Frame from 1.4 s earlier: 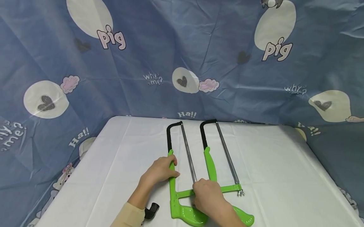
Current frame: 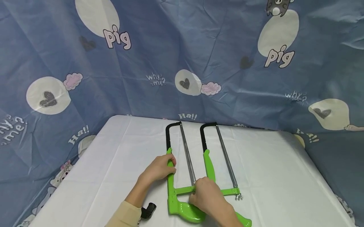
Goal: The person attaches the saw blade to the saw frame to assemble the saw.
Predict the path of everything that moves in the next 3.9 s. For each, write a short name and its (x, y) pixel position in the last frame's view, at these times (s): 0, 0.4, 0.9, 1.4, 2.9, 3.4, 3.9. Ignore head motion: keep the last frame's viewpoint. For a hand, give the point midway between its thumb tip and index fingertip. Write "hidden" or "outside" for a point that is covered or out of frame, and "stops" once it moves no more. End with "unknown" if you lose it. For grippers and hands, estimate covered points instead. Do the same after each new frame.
silver wing nut: hidden hidden (197, 188) (195, 186) (195, 194) (194, 197) (194, 198)
left hand: (171, 168) (174, 165) (174, 163) (173, 160) (175, 166) (175, 170) (175, 172)
right hand: (193, 199) (198, 193) (195, 191) (192, 186) (194, 197) (194, 201) (196, 201)

